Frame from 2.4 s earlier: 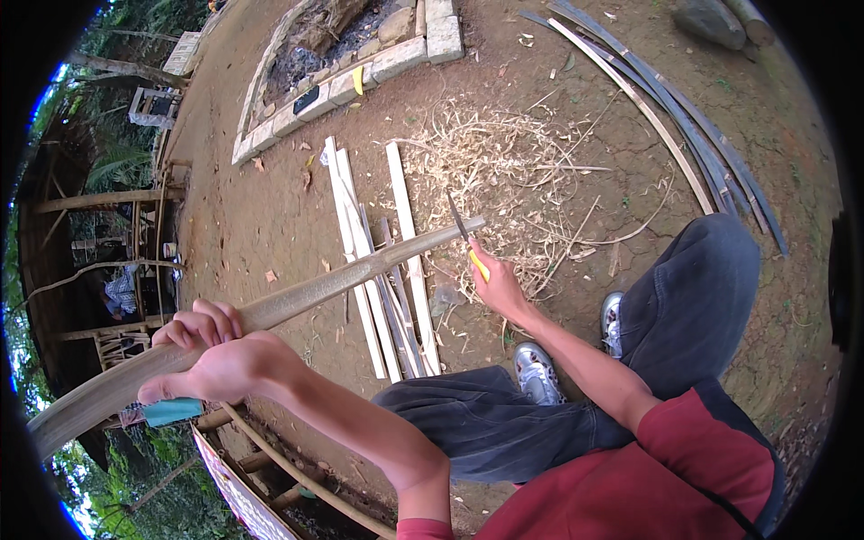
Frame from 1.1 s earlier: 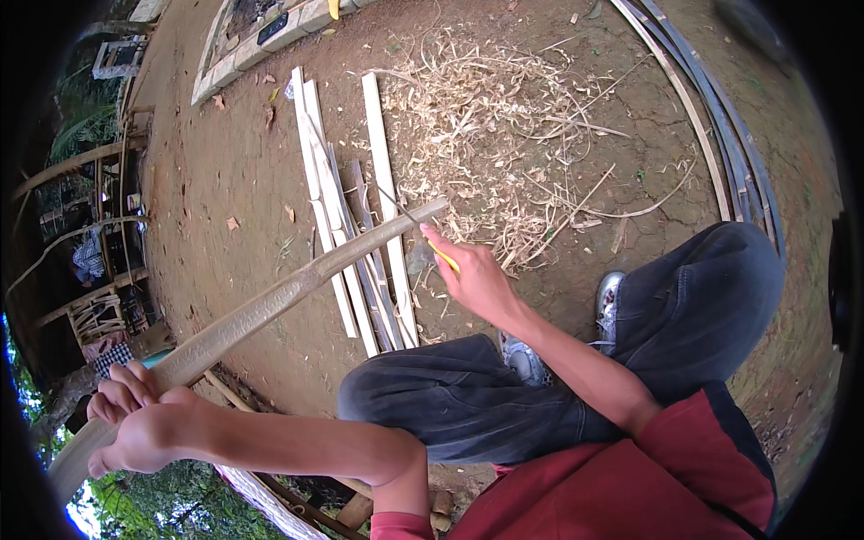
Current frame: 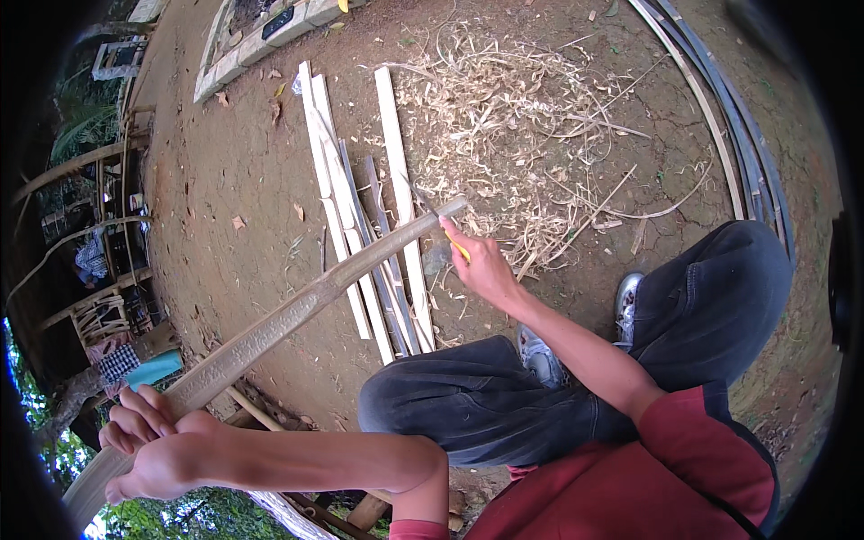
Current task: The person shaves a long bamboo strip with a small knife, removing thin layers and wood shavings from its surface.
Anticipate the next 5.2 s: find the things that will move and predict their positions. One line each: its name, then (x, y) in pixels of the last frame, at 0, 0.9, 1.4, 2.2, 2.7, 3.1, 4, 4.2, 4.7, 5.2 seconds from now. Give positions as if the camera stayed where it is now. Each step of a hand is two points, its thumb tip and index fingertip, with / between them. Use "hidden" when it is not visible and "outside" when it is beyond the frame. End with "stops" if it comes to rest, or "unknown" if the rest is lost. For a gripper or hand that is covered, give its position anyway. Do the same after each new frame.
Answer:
long bamboo strip: (297, 309) (298, 317) (296, 322) (294, 336) (284, 356) (285, 357) (278, 378) (266, 387) (190, 449) hidden
yellow-handled knife: (441, 223) (475, 218) (459, 223) (459, 222) (480, 218) (471, 215) (483, 222) (476, 212) (498, 167) (817, 263)
left hand: (114, 506)/(127, 435) (121, 511)/(128, 441) (122, 520)/(127, 445) (129, 516)/(135, 442) (134, 518)/(144, 448) (136, 517)/(142, 439) (138, 521)/(148, 449) (137, 512)/(147, 441) (98, 500)/(109, 428) unknown
right hand: (463, 249)/(450, 219) (476, 241)/(468, 216) (473, 243)/(465, 214) (482, 247)/(471, 219) (491, 242)/(484, 216) (492, 244)/(478, 216) (497, 239)/(490, 226) (490, 231)/(483, 207) (515, 205)/(512, 184) (787, 361)/(784, 263)

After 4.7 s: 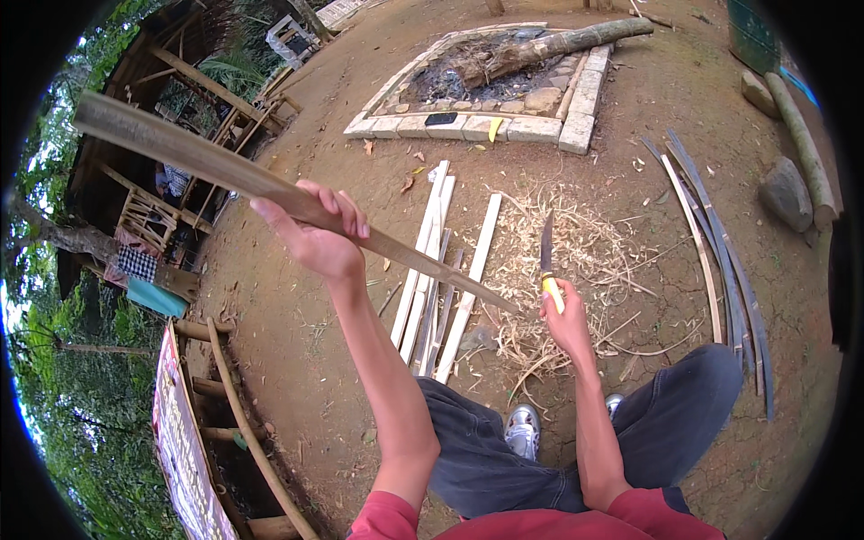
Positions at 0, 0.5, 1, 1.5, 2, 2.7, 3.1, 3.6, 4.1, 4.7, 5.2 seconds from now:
long bamboo strip: (375, 243) (428, 172) (469, 105) (561, 60) (597, 102) (576, 106) (402, 169) (384, 151) (400, 185) (453, 256) (453, 255)
yellow-handled knife: (547, 270) (670, 251) outside outside outside hidden (724, 116) (589, 87) (612, 218) (538, 282) (489, 281)
left hand: (250, 207)/(319, 202) (322, 33)/(414, 86) (398, 14)/(489, 99) (514, 48)/(575, 137) (418, 195)/(496, 189) (468, 170)/(462, 159) (357, 156)/(364, 156) (422, 151)/(437, 162) (446, 184)/(454, 201) (388, 215)/(395, 243) (387, 223)/(401, 250)
right hand: (548, 295)/(551, 285) (668, 298)/(661, 265) (593, 18)/(584, 16) (573, 3)/(568, 8) outside/(606, 2) (715, 8)/(731, 35) (694, 89)/(689, 100) (601, 97)/(597, 105) (611, 239)/(617, 235) (544, 309)/(548, 269) (513, 338)/(508, 284)

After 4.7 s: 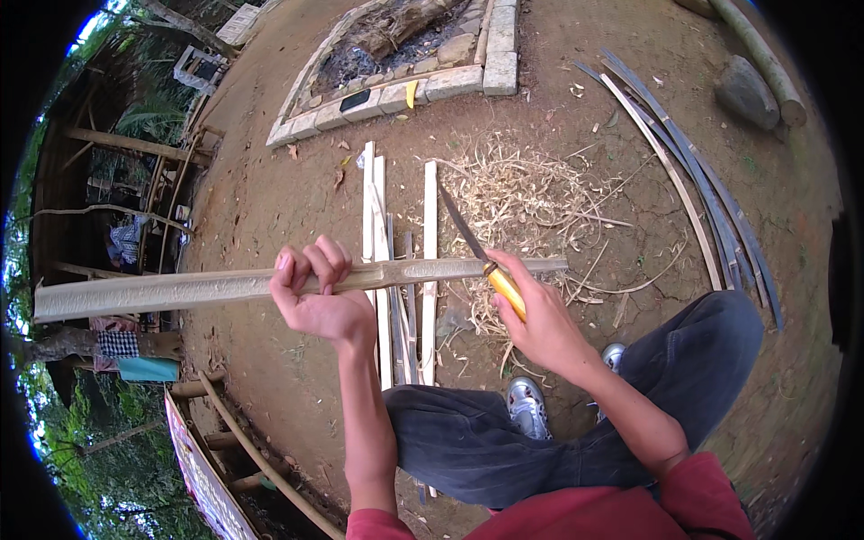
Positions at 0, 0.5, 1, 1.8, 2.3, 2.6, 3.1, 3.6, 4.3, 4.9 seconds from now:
long bamboo strip: (371, 275) (371, 273) (373, 284) (355, 286) (362, 282) (363, 282) (379, 278) (378, 280) (394, 273) (394, 271)
yellow-handled knife: (487, 266) (427, 285) (430, 295) (440, 276) (428, 286) (419, 284) (458, 261) (425, 273) (444, 263) (442, 265)
left hand: (280, 257)/(302, 284) (282, 268)/(310, 290) (284, 278)/(316, 296) (227, 325)/(265, 316) (256, 311)/(288, 313) (265, 304)/(290, 314) (292, 299)/(301, 317) (297, 298)/(301, 316) (327, 297)/(320, 314) (323, 289)/(311, 305)
right hand: (503, 296)/(496, 248) (476, 339)/(450, 284) (472, 348)/(442, 296) (476, 330)/(457, 279) (463, 343)/(437, 289) (464, 341)/(433, 288) (478, 317)/(464, 263) (454, 331)/(437, 274) (464, 324)/(451, 265) (465, 321)/(451, 263)

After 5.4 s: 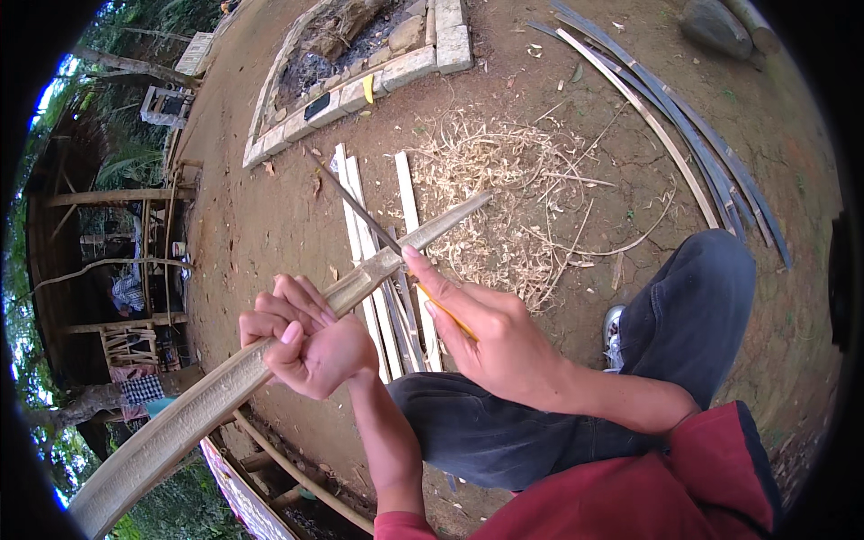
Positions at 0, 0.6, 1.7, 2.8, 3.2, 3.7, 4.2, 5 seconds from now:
yellow-handled knife: (402, 255) (401, 259) (405, 256) (397, 278) (395, 285) (418, 266) stops
left hand: (288, 326)/(279, 340) (291, 326)/(282, 339) (299, 326)/(290, 342) (297, 326)/(282, 341) (304, 326)/(286, 341) (297, 323)/(284, 342) (288, 317)/(274, 328) (284, 319)/(277, 322)
right hand: (439, 313)/(415, 255) (449, 323)/(419, 263) (447, 323)/(417, 268) (448, 325)/(418, 273) (457, 320)/(430, 273) (461, 307)/(428, 260) (459, 299)/(433, 257) (468, 307)/(432, 261)

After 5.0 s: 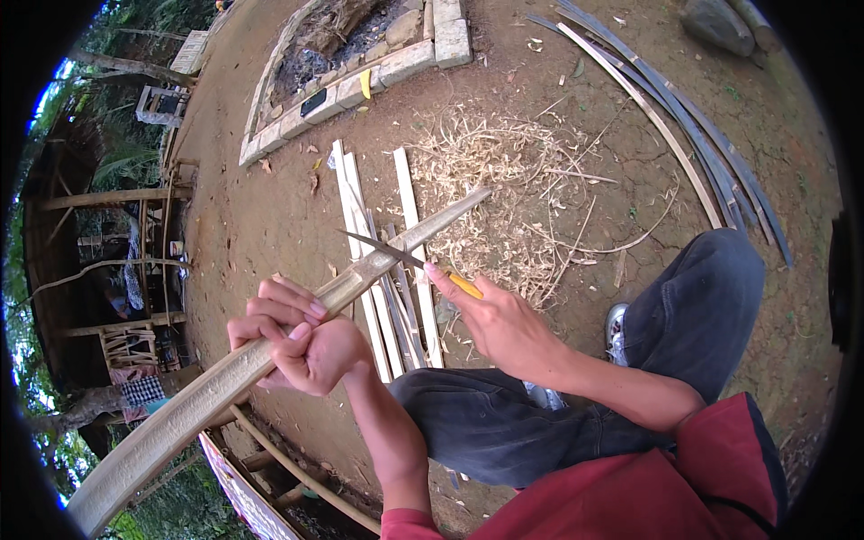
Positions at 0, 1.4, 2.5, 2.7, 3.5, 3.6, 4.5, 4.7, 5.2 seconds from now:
long bamboo strip: (340, 290) (356, 299) (355, 295) (365, 293) (353, 294) (347, 295) (357, 296) (350, 298) (349, 300)
yellow-handled knife: (423, 266) (433, 266) (405, 272) (438, 253) (427, 251) (412, 259) (441, 244) (408, 266) (449, 244)
left hand: (285, 329)/(278, 332) (220, 461)/(276, 354) (215, 447)/(273, 345) (223, 463)/(277, 352) (207, 446)/(267, 350) (205, 442)/(266, 348) (217, 458)/(273, 355) (211, 455)/(267, 357) (213, 456)/(265, 363)
right hand: (472, 309)/(436, 262) (481, 320)/(430, 270) (475, 333)/(435, 277) (484, 312)/(448, 257) (489, 310)/(444, 257) (484, 312)/(436, 262) (477, 303)/(439, 257) (470, 305)/(434, 260) (474, 291)/(446, 245)

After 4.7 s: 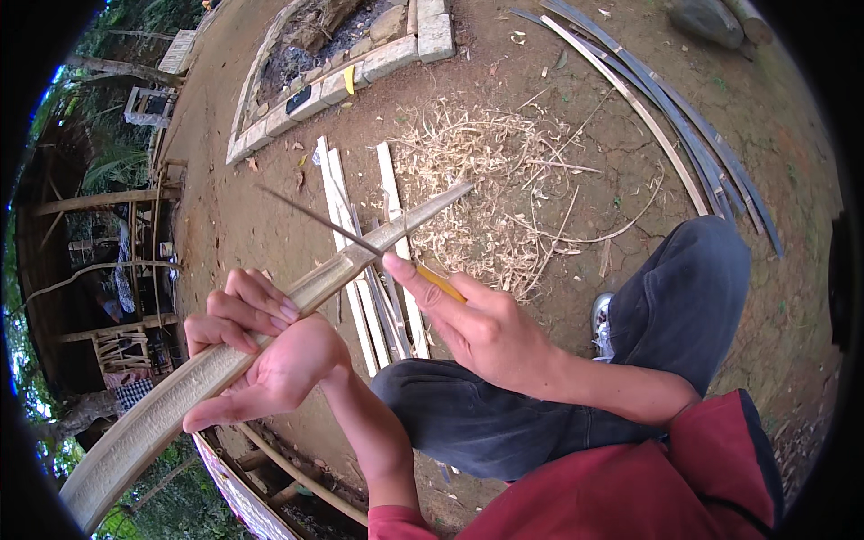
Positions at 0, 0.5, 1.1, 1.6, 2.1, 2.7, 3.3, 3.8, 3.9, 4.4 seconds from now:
long bamboo strip: (319, 286) (319, 289) (321, 293) (323, 295) (310, 297) (335, 289) (343, 288) stops
yellow-handled knife: (383, 256) (425, 234) (399, 234) (401, 251) (398, 249) (461, 235) (407, 255) (427, 235) (407, 249) (429, 234)
left hand: (188, 439)/(242, 346) (191, 442)/(241, 351) (199, 452)/(244, 361) (202, 454)/(246, 366) (195, 448)/(235, 368) (212, 475)/(252, 377) (221, 488)/(261, 382) stops
right hand: (447, 295)/(408, 250) (452, 281)/(422, 235) (444, 296)/(415, 248) (455, 284)/(428, 246) (436, 301)/(411, 244) (458, 271)/(434, 222) (458, 303)/(426, 251) (453, 292)/(433, 238) (451, 298)/(424, 249) (455, 282)/(437, 230)

